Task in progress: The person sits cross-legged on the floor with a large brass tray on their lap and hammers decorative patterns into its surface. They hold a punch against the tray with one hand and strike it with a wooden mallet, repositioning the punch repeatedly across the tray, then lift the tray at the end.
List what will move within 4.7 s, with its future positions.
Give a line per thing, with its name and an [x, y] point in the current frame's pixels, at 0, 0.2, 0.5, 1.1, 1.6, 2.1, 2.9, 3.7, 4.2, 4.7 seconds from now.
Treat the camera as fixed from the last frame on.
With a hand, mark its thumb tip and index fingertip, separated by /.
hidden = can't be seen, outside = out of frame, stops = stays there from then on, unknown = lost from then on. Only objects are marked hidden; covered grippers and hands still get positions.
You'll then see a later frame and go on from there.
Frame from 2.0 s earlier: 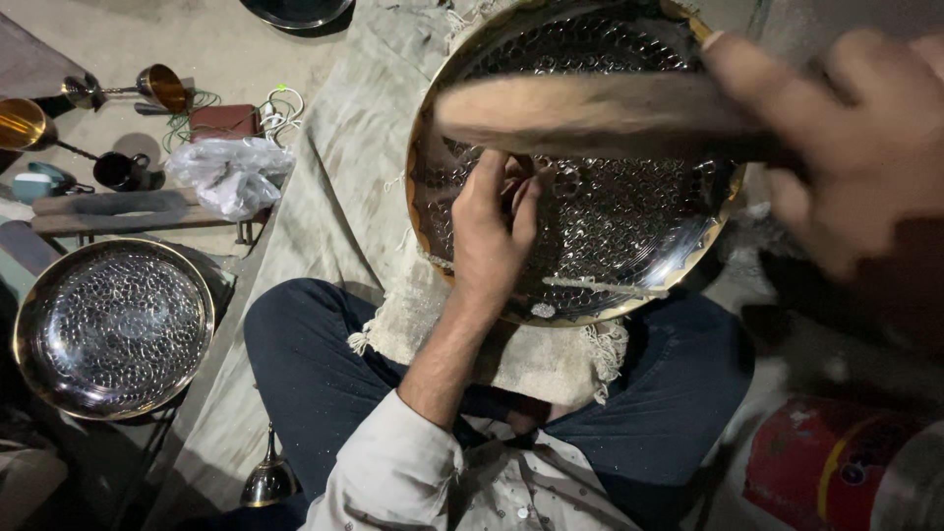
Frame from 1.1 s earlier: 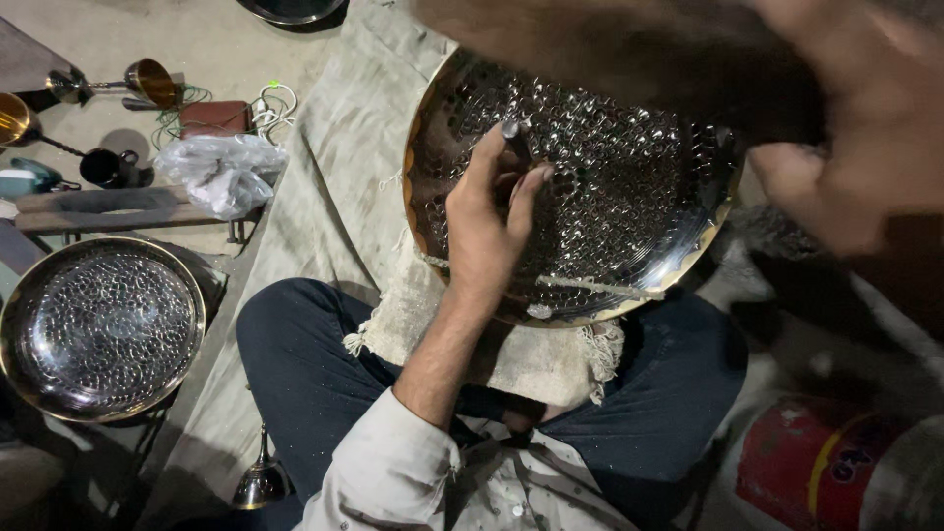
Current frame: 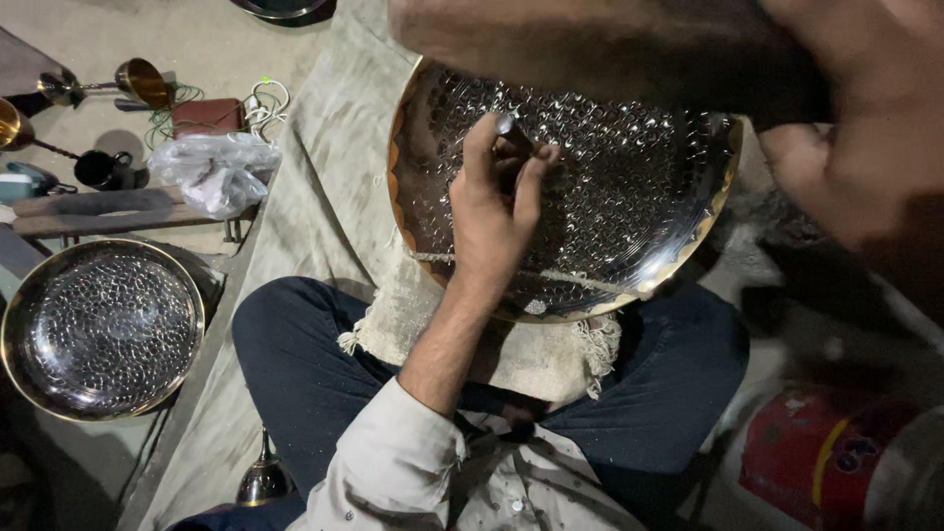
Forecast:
wooden mallet stick: [656, 47] [626, 89] [618, 74] [633, 49] [677, 42] [675, 79] [788, 216] [831, 133] [753, 137] [744, 146]
metal punch: [518, 139] [515, 150] [517, 140] [522, 127] [527, 126] [527, 140] [608, 122] stops
left hand: [534, 158]/[499, 113] [533, 154]/[506, 122] [530, 157]/[499, 113] [538, 156]/[514, 119] [542, 155]/[513, 95] [540, 157]/[511, 108] [603, 162]/[634, 94] [609, 159]/[642, 95] stops
right hand: [796, 114]/[755, 41] [747, 90]/outside [753, 128]/[704, 7] [726, 99]/[690, 2] [792, 118]/[752, 24] [790, 122]/[782, 46] [759, 276]/[817, 232] [762, 207]/[828, 130] [755, 198]/[817, 136] [755, 208]/[830, 151]

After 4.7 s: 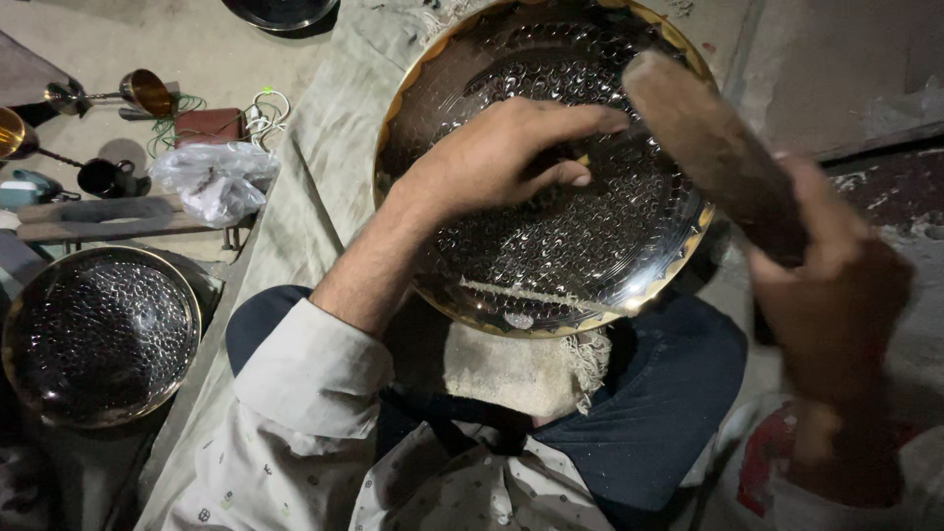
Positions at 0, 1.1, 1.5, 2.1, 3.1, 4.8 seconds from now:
wooden mallet stick: [730, 165] [749, 229] [868, 199] [777, 165] [754, 186] [696, 65]
metal punch: [597, 142] [567, 151] [573, 153] [577, 156] [584, 161] [503, 173]
left hand: [590, 176]/[627, 115] [568, 189]/[584, 128] [574, 193]/[592, 130] [574, 193]/[599, 132] [573, 193]/[605, 133] [527, 188]/[496, 155]
right hand: [742, 227]/[815, 172] [727, 292]/[787, 236] [745, 238]/[801, 213] [728, 229]/[777, 178] [745, 260]/[797, 211] [762, 150]/[725, 51]

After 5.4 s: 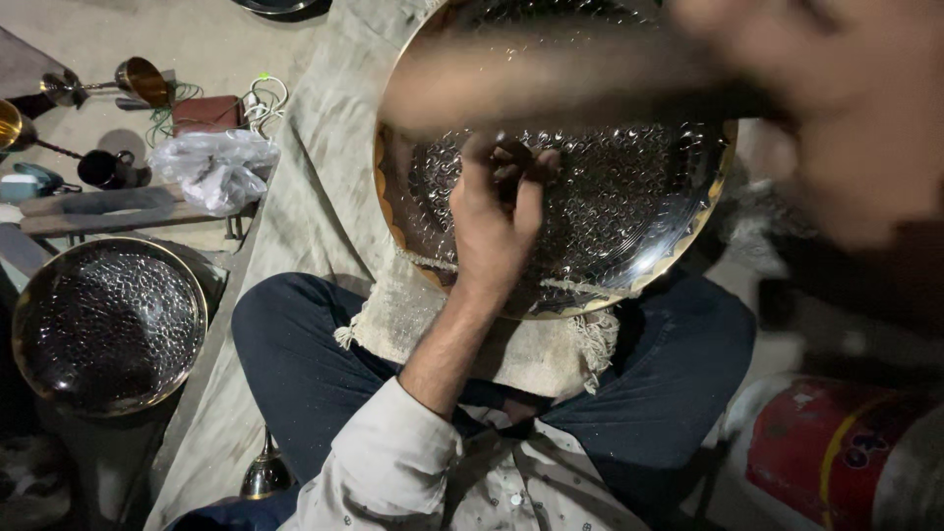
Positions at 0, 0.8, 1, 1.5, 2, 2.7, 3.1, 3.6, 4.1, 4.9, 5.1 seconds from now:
wooden mallet stick: [672, 57] [630, 95] [638, 90] [641, 94] [679, 127] [720, 254] [820, 220] [817, 216] [764, 236] [737, 264] [751, 287]
metal punch: [504, 153] [508, 156] [509, 153] [510, 154] [430, 128] [612, 162] [615, 161] [621, 160] [618, 162] [617, 174] [622, 192]
left hand: [531, 167]/[506, 133] [534, 165]/[514, 136] [535, 163]/[514, 134] [531, 165]/[509, 134] [510, 136]/[457, 98] [588, 192]/[617, 147] [590, 189]/[625, 143] [590, 190]/[627, 141] [591, 188]/[630, 145] [581, 197]/[624, 158] [585, 204]/[640, 172]

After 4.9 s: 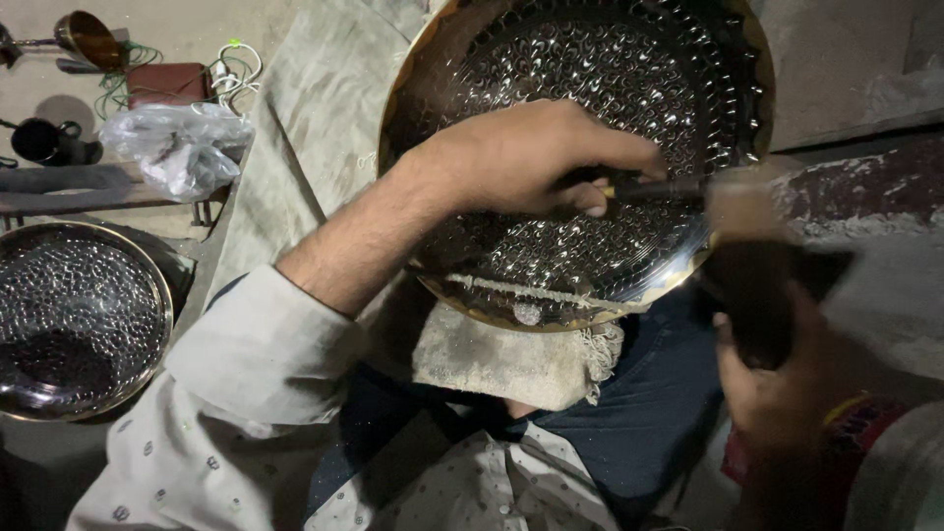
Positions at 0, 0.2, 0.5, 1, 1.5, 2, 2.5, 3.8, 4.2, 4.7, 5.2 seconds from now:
wooden mallet stick: [752, 280] [762, 303] [782, 331] [762, 347] [744, 315] [790, 328] [725, 302] [726, 333] [731, 260] [756, 180] [847, 181]
metal punch: [652, 190] [652, 207] [664, 187] [644, 199] [645, 198] [647, 199] [647, 201] [634, 129] [632, 163] stops
left hand: [610, 213]/[661, 173] [611, 218]/[673, 187] [612, 215]/[669, 181] [598, 216]/[650, 191] [598, 210]/[651, 190] [601, 211]/[663, 185] [600, 213]/[661, 193] [631, 182]/[669, 116] [624, 202]/[657, 129] [627, 197]/[657, 126] [627, 194]/[662, 125]
right hand: [713, 326]/[755, 297] [709, 333]/[746, 321] [668, 371]/[700, 374] [658, 363]/[700, 349] [651, 357]/[686, 354] [651, 350]/[703, 340] [653, 356]/[700, 342] [645, 381]/[687, 370] [720, 331]/[776, 288] [774, 255]/[844, 187] [778, 233]/[845, 166]

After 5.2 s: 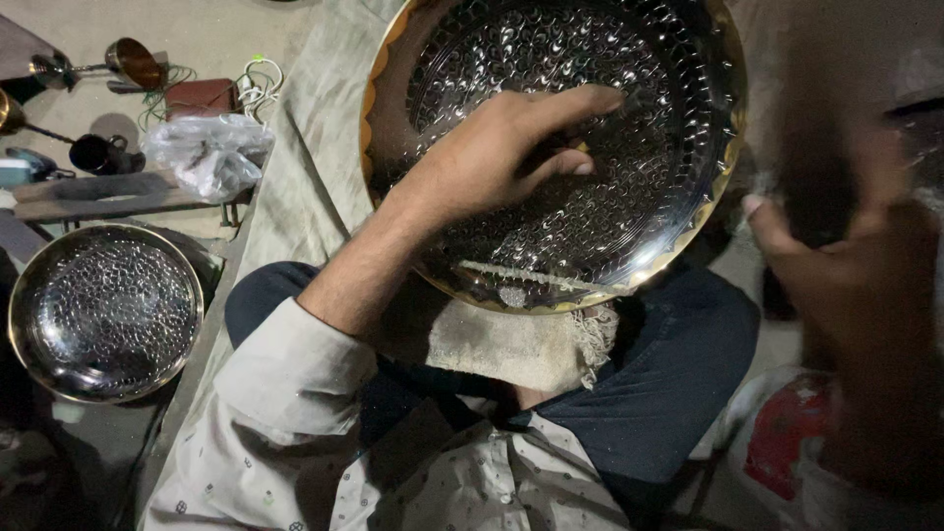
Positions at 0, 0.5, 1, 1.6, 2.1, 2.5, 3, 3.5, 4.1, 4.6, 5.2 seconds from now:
wooden mallet stick: [819, 140] [839, 151] [749, 191] [787, 223] [908, 116] [868, 83] [778, 63] [741, 71] [807, 84] [811, 101] [924, 42]
metal punch: [597, 127] [602, 130] [606, 136] [586, 88] [574, 106] [578, 104] [584, 100] [582, 105] [588, 103] [546, 76] [550, 107]
left hand: [594, 167]/[622, 94] [593, 169]/[626, 94] [592, 175]/[628, 108] [595, 145]/[603, 60] [583, 158]/[573, 77] [582, 155]/[572, 71] [587, 154]/[582, 70] [584, 156]/[585, 75] [585, 160]/[588, 79] [576, 132]/[556, 55] [573, 144]/[545, 79]
right hand: [754, 200]/[815, 124] [755, 223]/[827, 158] [769, 256]/[839, 204] [732, 294]/[808, 233] [814, 175]/[840, 83] [838, 155]/[868, 64] [845, 147]/[876, 82] [811, 143]/[850, 89] [860, 167]/[887, 87] [853, 180]/[864, 123] [862, 91]/[830, 36]

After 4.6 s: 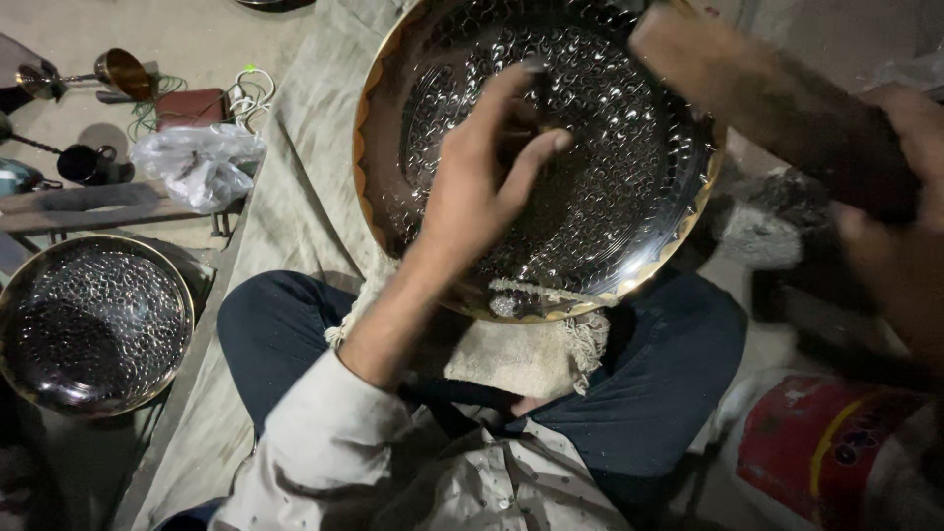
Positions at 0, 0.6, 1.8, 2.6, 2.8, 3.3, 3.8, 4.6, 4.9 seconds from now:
wooden mallet stick: [789, 115] [892, 61] [698, 77] [748, 65] [729, 79] [656, 66] [686, 33] [682, 62] [729, 23]
metal punch: [537, 91] [540, 120] [550, 122] [517, 113] [524, 125] [526, 131] [526, 118] stops
left hand: [566, 145]/[546, 72] [564, 156]/[535, 94] [567, 157]/[544, 88] [546, 143]/[511, 85] [547, 149]/[509, 94] [543, 148]/[513, 108] [545, 149]/[510, 86] [555, 148]/[523, 90] [552, 148]/[514, 92]
right hand: [831, 190]/[839, 136] [836, 105]/[805, 54] [827, 134]/[802, 61] [847, 150]/[833, 65] [841, 123]/[818, 34] [803, 105]/[793, 18] [805, 107]/[796, 21] [826, 93]/[818, 7] [820, 94]/[812, 11]

